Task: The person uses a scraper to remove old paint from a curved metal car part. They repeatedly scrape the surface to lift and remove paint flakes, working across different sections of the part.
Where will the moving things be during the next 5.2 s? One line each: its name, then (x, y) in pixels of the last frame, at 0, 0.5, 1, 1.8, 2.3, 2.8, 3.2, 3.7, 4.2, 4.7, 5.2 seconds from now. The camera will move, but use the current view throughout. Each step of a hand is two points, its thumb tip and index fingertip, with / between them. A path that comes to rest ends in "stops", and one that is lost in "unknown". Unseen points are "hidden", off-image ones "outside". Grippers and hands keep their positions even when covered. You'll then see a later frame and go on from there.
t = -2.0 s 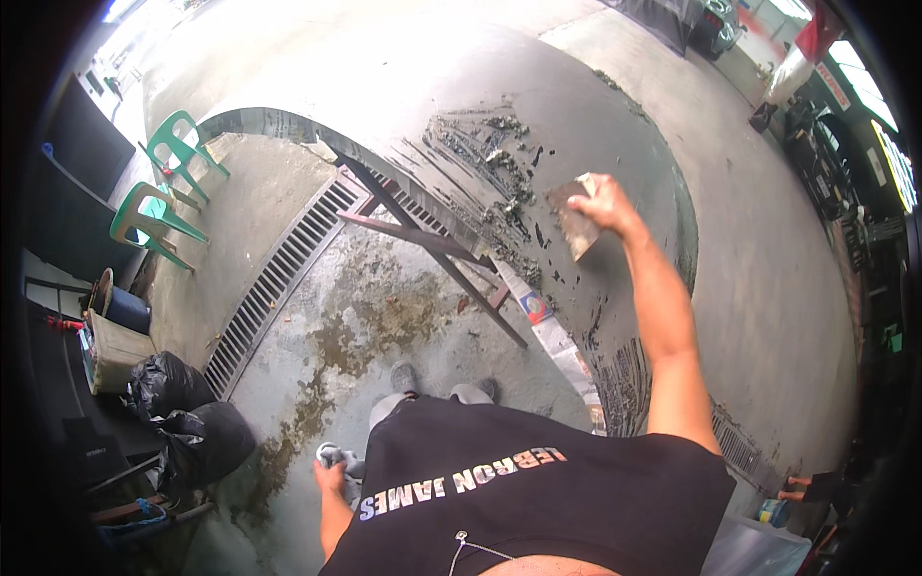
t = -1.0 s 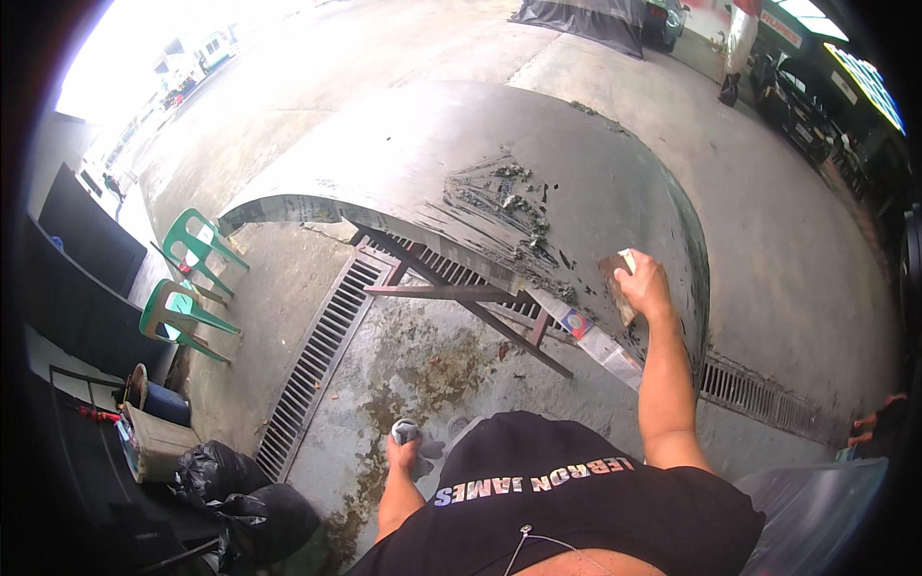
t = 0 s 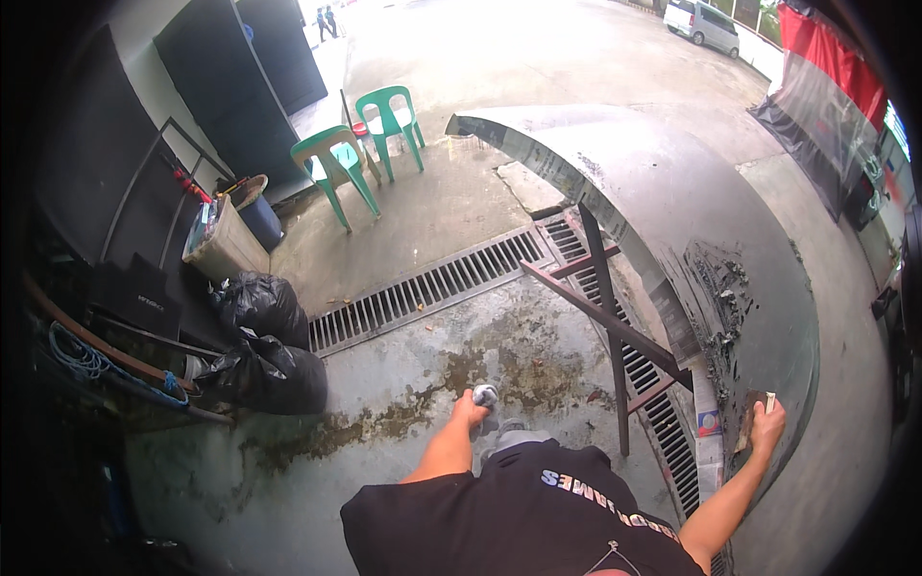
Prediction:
crumpled gray rag: (486, 397) (478, 394) (469, 381) (460, 389) (446, 402) stops
left hand: (489, 412)/(473, 398) (479, 407)/(464, 392) (471, 394)/(458, 380) (462, 400)/(448, 385) (451, 415)/(434, 401) stops

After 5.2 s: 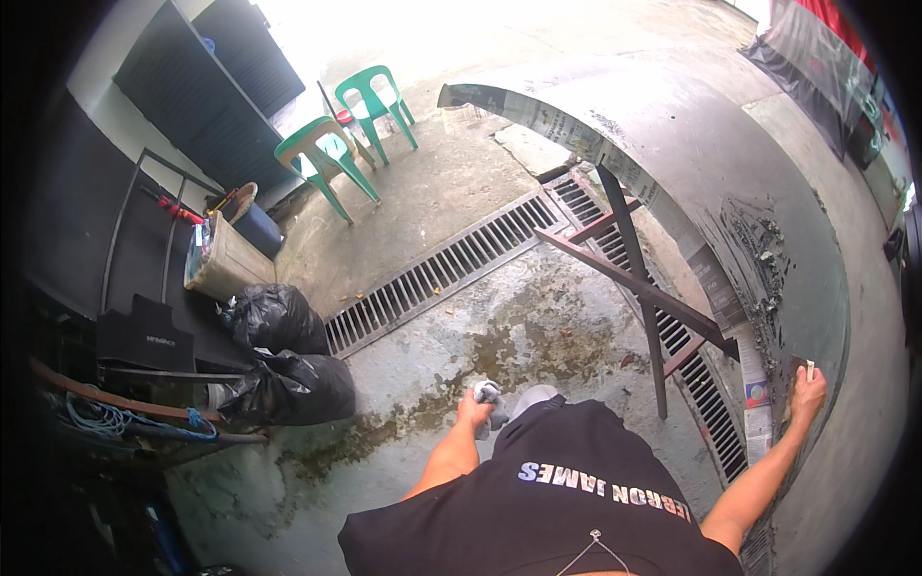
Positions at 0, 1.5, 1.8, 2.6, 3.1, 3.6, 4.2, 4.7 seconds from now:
metal paint scraper: (797, 379) (803, 369) (770, 392) (738, 417) (716, 392) (773, 463) (807, 460) (824, 426)
crumpled gray rag: (488, 395) (470, 401) (472, 385) (478, 375) (486, 370) (508, 376) (491, 406) (435, 450)
left hand: (494, 406)/(476, 394) (481, 411)/(468, 393) (476, 399)/(468, 379) (485, 386)/(480, 369) (491, 386)/(491, 369) (510, 389)/(512, 372) (498, 419)/(495, 399) (444, 464)/(430, 446)
right hand: (805, 367)/(807, 378) (809, 382)/(813, 374) (771, 394)/(779, 379) (725, 423)/(732, 403) (710, 399)/(723, 384) (778, 469)/(784, 463) (812, 453)/(818, 448) (826, 420)/(830, 415)

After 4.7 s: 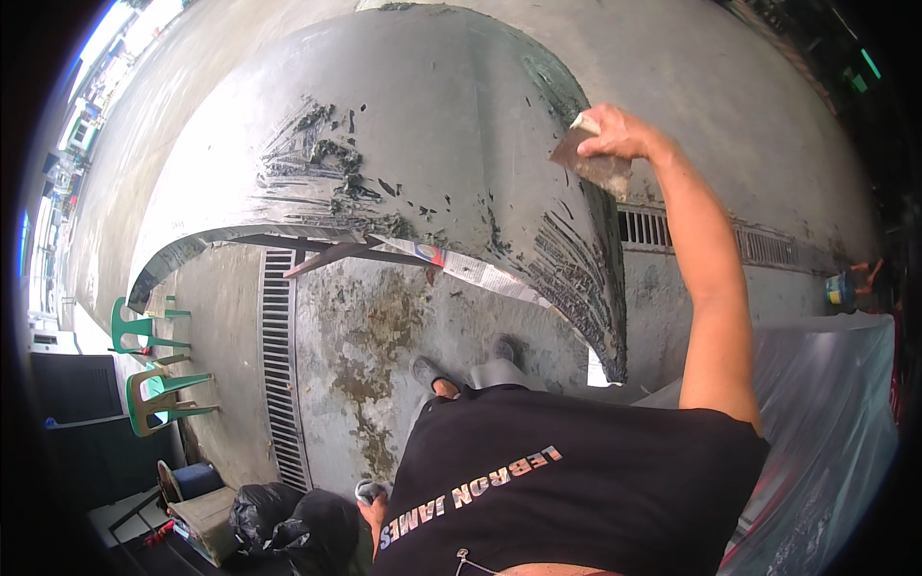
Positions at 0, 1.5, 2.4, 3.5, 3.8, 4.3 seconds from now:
metal paint scraper: (591, 157) (594, 204) (587, 198) (601, 194) (587, 233) (612, 219)
crumpled gray rag: (369, 492) (379, 482) (388, 485) (385, 470) stops
left hand: (382, 495)/(366, 493) (387, 484)/(371, 478) (399, 488)/(380, 483) (392, 472)/(373, 466) (395, 475)/(379, 469) (395, 469)/(376, 462)
right hand: (581, 152)/(587, 140) (586, 206)/(581, 187) (581, 192)/(577, 176) (590, 202)/(589, 189) (583, 215)/(581, 202) (605, 207)/(608, 196)

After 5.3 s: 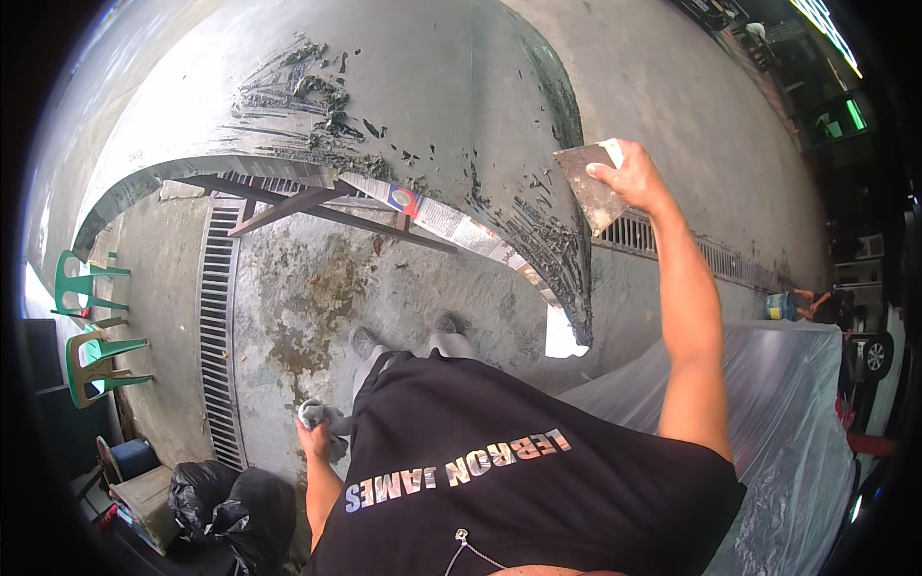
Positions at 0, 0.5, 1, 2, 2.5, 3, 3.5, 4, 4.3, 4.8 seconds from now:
metal paint scraper: (592, 183) (578, 179) (558, 183) (553, 190) (553, 195) (567, 173) (579, 161) (572, 156) (560, 188) (556, 195)
left hand: (324, 421)/(309, 411) (323, 422)/(306, 412) (326, 426)/(309, 418) (326, 435)/(310, 430) (327, 438)/(311, 431) (327, 437)/(310, 432) (328, 438)/(311, 432) (327, 429)/(312, 422) stops
right hand: (579, 180)/(583, 174) (576, 166)/(576, 156) (557, 168)/(560, 157) (555, 170)/(557, 158) (556, 172)/(553, 158) (561, 159)/(564, 149) (568, 161)/(569, 150) (558, 161)/(559, 150) (559, 168)/(560, 156) (556, 173)/(556, 162)

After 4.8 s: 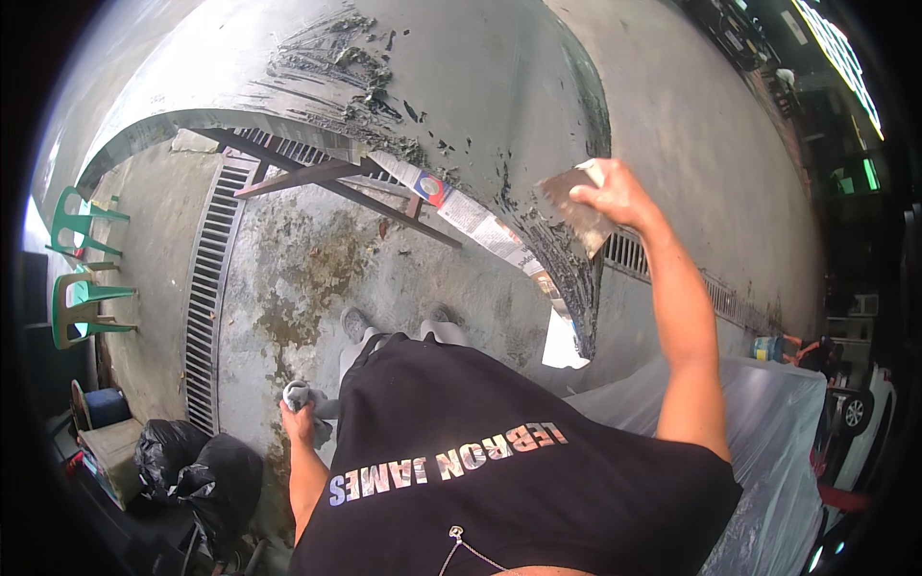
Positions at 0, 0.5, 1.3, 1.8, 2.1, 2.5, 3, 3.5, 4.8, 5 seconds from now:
metal paint scraper: (579, 204) (601, 177) (607, 159) (611, 123) (608, 136) (595, 140) (575, 158) (562, 177) (627, 212) (634, 256)
crumpled gray rag: (301, 397) (307, 397) (302, 396) (303, 414) (302, 417) (297, 416) (300, 420) (302, 409) (306, 323) (311, 318)
left hand: (309, 401)/(294, 393) (312, 402)/(297, 395) (309, 402)/(293, 394) (312, 418)/(296, 410) (309, 421)/(292, 414) (305, 421)/(288, 413) (309, 423)/(293, 417) (315, 416)/(295, 416) (316, 329)/(298, 321) (318, 325)/(307, 310)
right hand: (583, 183)/(584, 172) (595, 175)/(596, 164) (603, 150)/(606, 141) (608, 116)/(609, 106) (601, 129)/(603, 120) (590, 131)/(592, 122) (577, 137)/(578, 127) (547, 163)/(550, 152) (654, 209)/(658, 217) (654, 249)/(675, 242)

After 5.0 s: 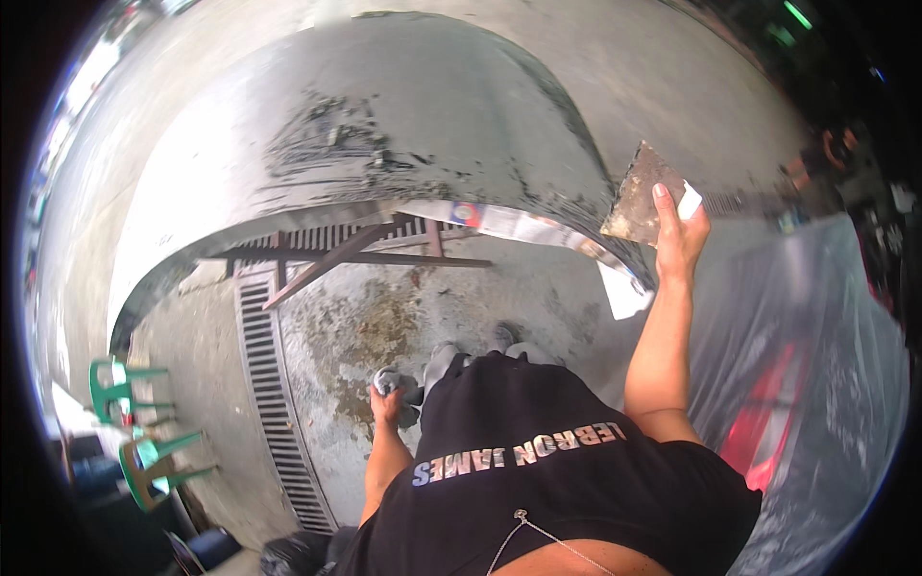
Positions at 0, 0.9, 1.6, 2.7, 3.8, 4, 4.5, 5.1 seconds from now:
metal paint scraper: (648, 199) (553, 298) (675, 320) (657, 309) (660, 311) (652, 300) (662, 286) (660, 280)
crumpled gray rag: (392, 384) (384, 341) (378, 353) (396, 360) (395, 359) (392, 370) (387, 361) (397, 379)
left hand: (401, 388)/(384, 380) (393, 351)/(386, 333) (387, 362)/(375, 348) (408, 367)/(394, 354) (406, 365)/(393, 353) (402, 376)/(390, 364) (396, 367)/(383, 356) (406, 385)/(384, 374)
right hand: (660, 185)/(672, 173) (561, 294)/(567, 285) (681, 320)/(688, 311) (664, 295)/(666, 288) (668, 302)/(668, 294) (664, 293)/(666, 286) (667, 282)/(667, 274) (658, 272)/(658, 263)

